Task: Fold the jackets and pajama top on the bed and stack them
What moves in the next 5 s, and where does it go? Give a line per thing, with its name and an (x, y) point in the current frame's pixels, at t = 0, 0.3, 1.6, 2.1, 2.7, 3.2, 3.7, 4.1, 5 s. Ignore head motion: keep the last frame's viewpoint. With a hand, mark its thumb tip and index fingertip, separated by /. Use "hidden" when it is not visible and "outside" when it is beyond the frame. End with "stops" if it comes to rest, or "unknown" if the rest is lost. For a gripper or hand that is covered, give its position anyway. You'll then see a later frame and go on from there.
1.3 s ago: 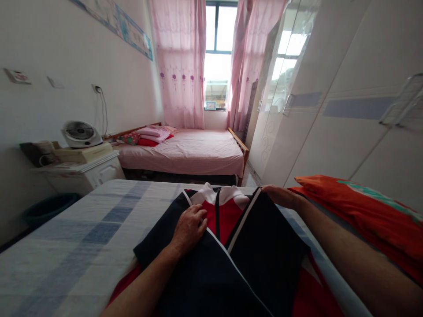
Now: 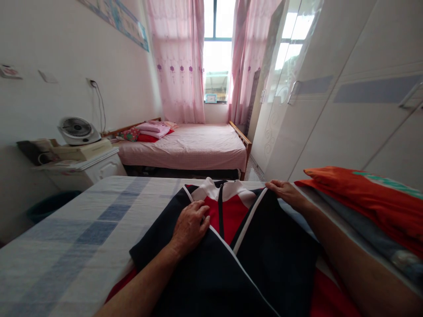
red and navy jacket with white stripes: (225, 255) (226, 254) hidden hidden outside (225, 279) (226, 285) (224, 315) (221, 313)
right hand: (264, 184)/(264, 191) (260, 193)/(261, 190) unknown

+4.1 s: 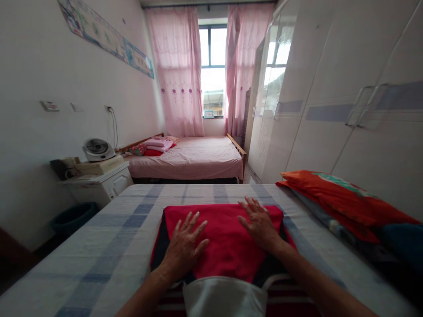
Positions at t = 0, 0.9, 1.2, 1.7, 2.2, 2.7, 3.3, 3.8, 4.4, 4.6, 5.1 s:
red and navy jacket with white stripes: (221, 257) (220, 258) (219, 262) (251, 254) (277, 256) (264, 256) (277, 253) (250, 243) (251, 243) (252, 234) (250, 241)
left hand: (205, 239)/(206, 221) (168, 241)/(162, 251) (172, 245)/(175, 238) (236, 227)/(228, 198) (283, 274)/(288, 254) (238, 213)/(235, 204) (246, 201)/(240, 202) (213, 249)/(210, 253) (223, 222)/(223, 217) (218, 221)/(220, 216) (219, 218)/(222, 207)
right hand: (241, 217)/(241, 204) (216, 218)/(221, 204) (216, 247)/(217, 228) outside/(229, 280) (336, 308)/(313, 296) (297, 255)/(301, 240) (299, 240)/(284, 232) (267, 216)/(263, 205) (296, 238)/(287, 236) (301, 236)/(295, 237) (284, 225)/(283, 208)

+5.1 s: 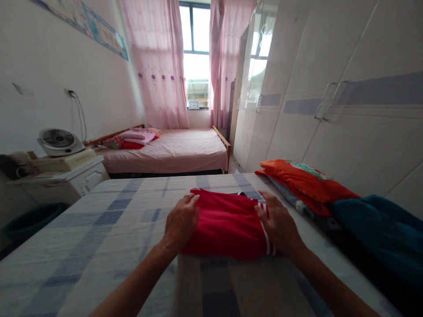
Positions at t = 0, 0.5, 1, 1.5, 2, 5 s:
red and navy jacket with white stripes: (227, 225) (229, 229) (221, 234) (326, 186) hidden (377, 218)
left hand: (198, 208)/(201, 197) (212, 221)/(207, 207) (191, 210)/(194, 208) (192, 212)/(193, 210) (193, 214)/(194, 213) unknown
right hand: (257, 209)/(257, 193) (242, 206)/(245, 199) (239, 210)/(236, 207) (406, 164)/(376, 165) unknown

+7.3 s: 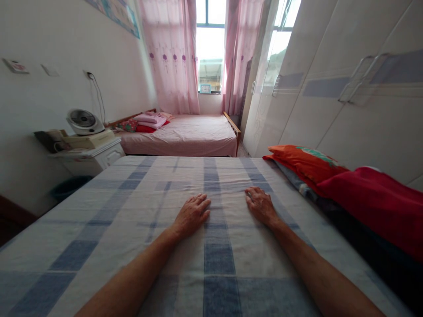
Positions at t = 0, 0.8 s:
left hand: (208, 212)/(211, 202) outside
right hand: (249, 197)/(245, 192) outside

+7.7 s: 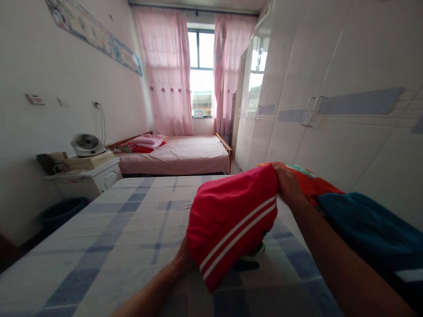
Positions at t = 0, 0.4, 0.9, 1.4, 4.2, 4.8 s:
red and navy jacket with white stripes: (231, 225) (234, 227) (236, 228) (220, 211) (96, 238) (96, 238)
teal jacket with white stripes: (377, 231) (377, 231) (377, 231) (377, 231) hidden (219, 197)
left hand: (207, 237)/(208, 232) (199, 221)/(206, 222) (214, 199)/(209, 189) (187, 144)/(192, 153) (190, 229)/(194, 232) (179, 218)/(180, 209)
right hand: (274, 166)/(273, 175) (273, 204)/(270, 211) (272, 205)/(268, 210) (271, 206)/(267, 210) unknown

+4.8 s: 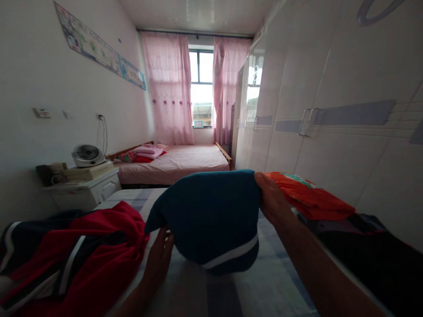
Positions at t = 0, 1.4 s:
teal jacket with white stripes: (211, 218) (187, 214)
left hand: (174, 235)/(176, 224) (174, 161)/(172, 166)
right hand: (255, 175)/(251, 184) (246, 225)/(246, 231)

